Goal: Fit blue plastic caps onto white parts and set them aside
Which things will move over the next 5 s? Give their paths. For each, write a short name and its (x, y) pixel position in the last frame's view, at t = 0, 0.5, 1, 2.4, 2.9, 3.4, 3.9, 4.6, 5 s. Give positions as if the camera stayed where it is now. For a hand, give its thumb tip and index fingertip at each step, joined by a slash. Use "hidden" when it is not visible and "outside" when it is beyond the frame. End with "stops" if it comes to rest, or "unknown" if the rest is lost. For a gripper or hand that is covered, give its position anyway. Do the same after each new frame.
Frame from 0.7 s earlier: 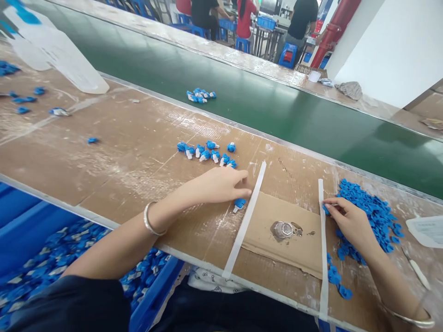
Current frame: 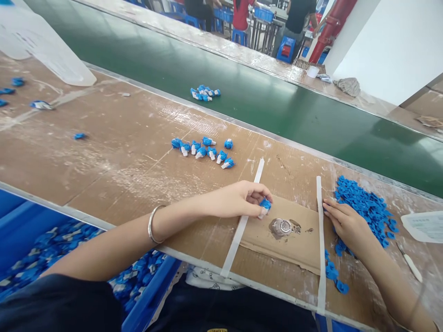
blue and white plastic part: (264, 207) (270, 211) (275, 214) (228, 141) hidden hidden hidden hidden hidden
blue plastic cap: (306, 217) (287, 228) (290, 215) hidden hidden hidden hidden hidden hidden
bunch of blue and white parts: (205, 93) (205, 93) (205, 93) (205, 93) (205, 93) (272, 104) (281, 132) (241, 170) (241, 170)
blue plastic cap: hidden hidden hidden hidden hidden hidden hidden (284, 230) (302, 214)
left hand: (268, 213)/(273, 206) (274, 219)/(278, 198) (279, 225)/(282, 197) (238, 158)/(242, 161) (253, 121)/(243, 103) (262, 112)/(258, 112) (277, 137)/(274, 137) (280, 183)/(278, 180) (286, 179)/(285, 184)
right hand: (328, 211)/(320, 205) (292, 236)/(282, 221) (291, 223)/(296, 203) (335, 196)/(324, 193) (339, 211)/(323, 201) (340, 208)/(325, 201) (337, 207)/(332, 195) (289, 235)/(277, 224) (305, 221)/(303, 205)

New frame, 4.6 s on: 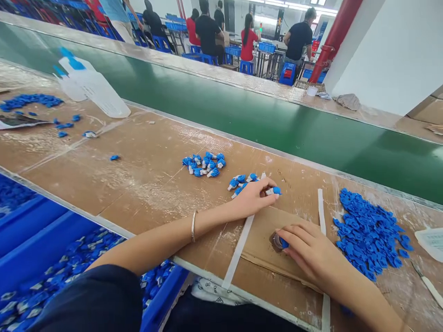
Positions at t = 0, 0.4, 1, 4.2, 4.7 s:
blue and white plastic part: (274, 191) (275, 198) (282, 207) hidden hidden
blue plastic cap: (283, 243) (299, 226) (307, 224) hidden hidden
blue plastic cap: hidden hidden hidden (399, 284) (388, 287)
left hand: (278, 196)/(277, 193) (282, 192)/(283, 197) (291, 218)/(290, 207) unknown
right hand: (288, 248)/(276, 236) (301, 233)/(299, 217) (309, 231)/(310, 214) (416, 297)/(405, 284) (396, 283)/(385, 277)

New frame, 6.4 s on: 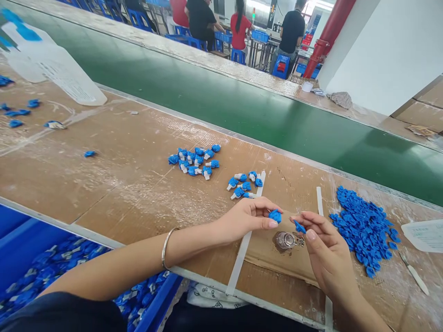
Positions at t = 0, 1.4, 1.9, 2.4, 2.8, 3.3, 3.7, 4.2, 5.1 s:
blue and white plastic part: (275, 217) hidden (225, 166) stops
blue and white plastic part: hidden hidden hidden hidden hidden (265, 203) (276, 230) (278, 238) (279, 220)
blue plastic cap: hidden (333, 232) (316, 236) (291, 242) (303, 232) (309, 224) (288, 230) (281, 233) hidden
left hand: (283, 227)/(281, 215) (221, 158)/(224, 152) unknown
right hand: (306, 231)/(303, 216) (331, 232)/(324, 225) (334, 242)/(326, 234) (297, 251)/(287, 232) (305, 238)/(303, 220) (314, 228)/(310, 214) (291, 237)/(292, 220) (287, 241)/(280, 232) (293, 248)/(286, 215)

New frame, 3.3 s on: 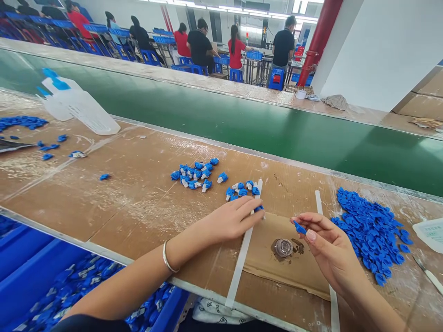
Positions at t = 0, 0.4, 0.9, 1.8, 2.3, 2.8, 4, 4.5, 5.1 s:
blue and white plastic part: (259, 210) (270, 237) (270, 245) (271, 226) (232, 178) hidden hidden hidden hidden
blue plastic cap: (300, 228) (277, 235) (273, 239) hidden hidden hidden hidden hidden hidden
blue and white plastic part: hidden hidden hidden hidden hidden hidden (240, 185) (268, 235) (264, 238)
blue plastic cap: hidden hidden hidden hidden hidden (323, 243) (290, 253) (287, 239) (265, 234)
left hand: (254, 217)/(261, 215) (265, 250)/(269, 249) (264, 255)/(268, 255) (254, 241)/(271, 232) (230, 178)/(236, 175) (221, 174)/(224, 173) (248, 192)/(248, 182) (271, 248)/(277, 229) (270, 245)/(265, 233)
right hand: (305, 232)/(301, 218) (281, 242)/(281, 225) (279, 247)/(269, 238) (284, 253)/(275, 221) (347, 224)/(337, 220) (329, 238)/(323, 239) (295, 257)/(288, 242) (290, 246)/(291, 229) (275, 258)/(263, 238)

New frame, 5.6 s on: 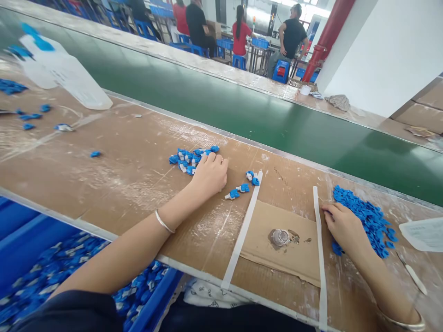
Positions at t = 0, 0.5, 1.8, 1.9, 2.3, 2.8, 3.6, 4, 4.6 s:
blue plastic cap: hidden hidden (280, 234) (276, 234) (265, 223) hidden hidden hidden hidden
blue and white plastic part: hidden hidden (236, 195) (236, 195) (236, 195) (236, 195) (240, 194) (257, 207) (265, 213)
blue plastic cap: hidden hidden hidden hidden hidden hidden (325, 228) (323, 225) (283, 238)
left hand: (222, 170)/(223, 170) (223, 170)/(221, 171) (274, 247)/(275, 220) (273, 246)/(274, 221) (271, 234)/(267, 214) (222, 171)/(227, 171) (241, 197)/(243, 197) (258, 215)/(259, 207) (268, 217)/(269, 202)
right hand: (327, 211)/(321, 210) (324, 217)/(315, 213) (280, 240)/(285, 222) (276, 239)/(280, 226) (266, 248)/(264, 225) (338, 227)/(327, 226) (328, 229)/(320, 223) (327, 230)/(319, 226) (290, 246)/(279, 228)

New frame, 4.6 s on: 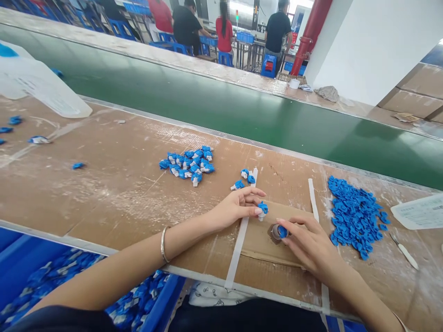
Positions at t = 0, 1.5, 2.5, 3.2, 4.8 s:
blue and white plastic part: (237, 185) (237, 185) (250, 192) (268, 224) hidden
blue plastic cap: hidden hidden (327, 241) (289, 227) hidden
left hand: (266, 213)/(265, 198) (226, 171)/(225, 172) (255, 196)/(253, 189) (270, 231)/(268, 210) (245, 185)/(246, 181)
right hand: (289, 238)/(278, 223) (337, 244)/(326, 238) (328, 246)/(323, 234) (293, 233)/(292, 210) unknown

